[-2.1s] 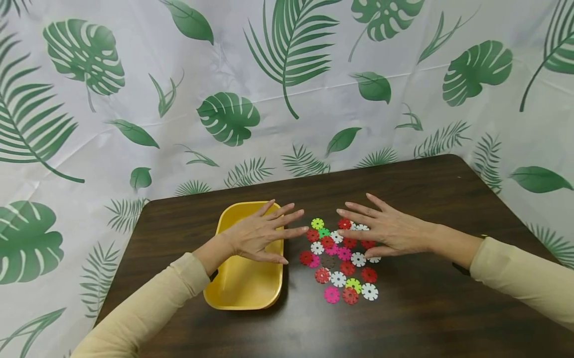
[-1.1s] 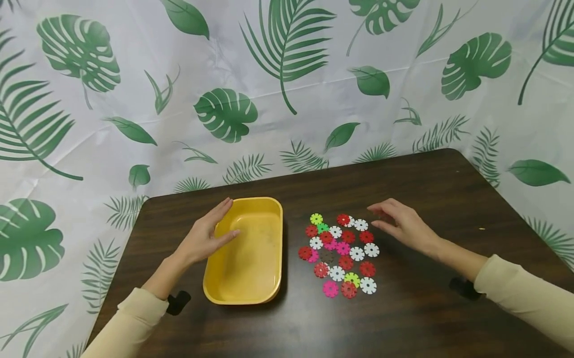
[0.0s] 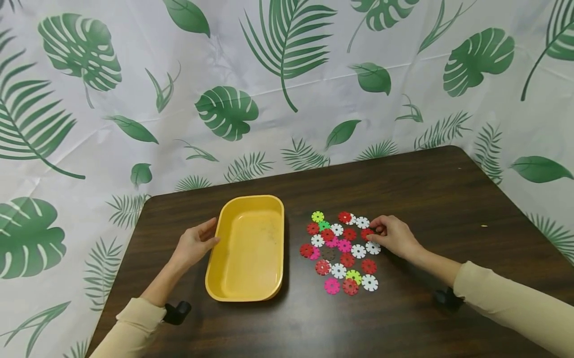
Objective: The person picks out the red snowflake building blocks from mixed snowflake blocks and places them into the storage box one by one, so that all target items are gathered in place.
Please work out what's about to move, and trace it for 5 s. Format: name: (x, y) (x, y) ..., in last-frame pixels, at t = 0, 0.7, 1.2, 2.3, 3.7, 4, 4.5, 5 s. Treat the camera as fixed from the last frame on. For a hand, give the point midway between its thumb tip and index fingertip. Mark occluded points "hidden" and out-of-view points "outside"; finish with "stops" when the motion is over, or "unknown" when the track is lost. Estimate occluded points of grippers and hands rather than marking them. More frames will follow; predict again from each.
red snowflake block: (367, 235) (367, 234) (367, 234) (363, 228) (243, 214) (237, 216) (239, 221) (240, 222)
right hand: (372, 232) (371, 234) (371, 233) (366, 224) (248, 210) (241, 213) (244, 218) (246, 219)

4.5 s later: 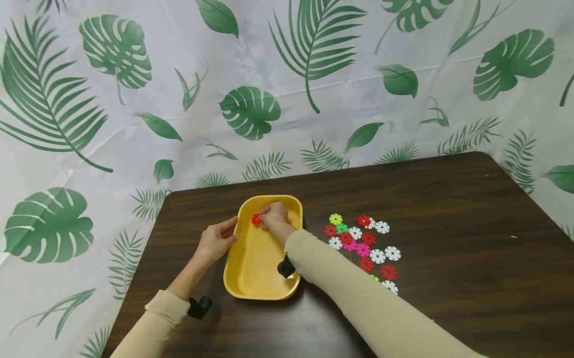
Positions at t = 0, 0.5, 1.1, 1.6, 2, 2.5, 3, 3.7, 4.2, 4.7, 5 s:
right hand: (261, 217) (263, 218) (264, 216) (263, 206) (294, 188) (352, 188) (372, 201) (375, 212) (371, 217) stops

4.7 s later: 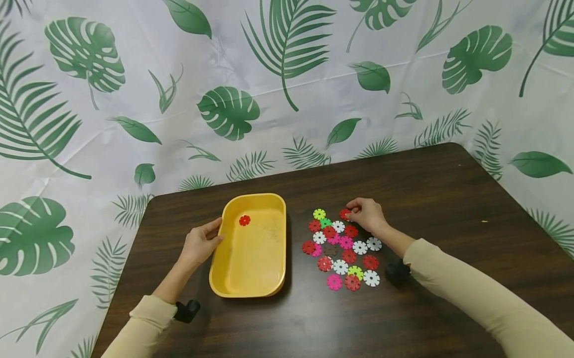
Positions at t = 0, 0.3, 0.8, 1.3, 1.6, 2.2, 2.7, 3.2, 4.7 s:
red snowflake block: (345, 215) (346, 214) (345, 215) (345, 215) (345, 215) (346, 206) (313, 202) (261, 202) (240, 233)
right hand: (350, 211) (350, 212) (350, 212) (350, 212) (351, 212) (351, 203) (319, 198) (267, 199) (246, 229)

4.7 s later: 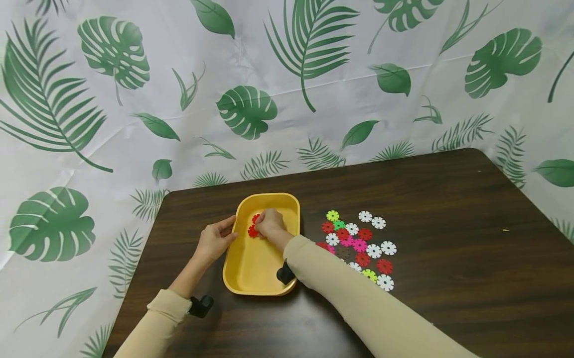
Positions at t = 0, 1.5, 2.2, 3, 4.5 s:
right hand: (259, 227) (255, 214) (289, 195) (351, 210) (368, 230)

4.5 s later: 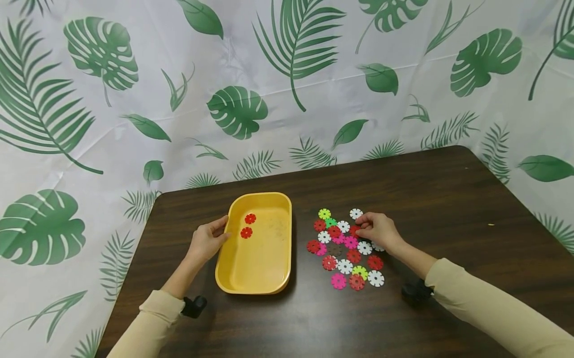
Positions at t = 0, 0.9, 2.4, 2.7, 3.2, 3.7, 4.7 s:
red snowflake block: (356, 231) (355, 231) (336, 214) (311, 209) (265, 219) (244, 229) (239, 242)
right hand: (359, 228) (359, 230) (341, 213) (316, 207) (271, 216) (248, 226) (245, 236)

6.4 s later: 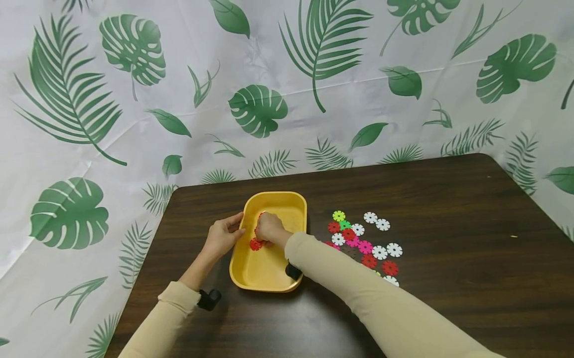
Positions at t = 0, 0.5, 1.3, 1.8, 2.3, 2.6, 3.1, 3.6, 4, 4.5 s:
right hand: (262, 235) (256, 230) (287, 207) (344, 220) (378, 240) (386, 249) (391, 260) (391, 265) stops

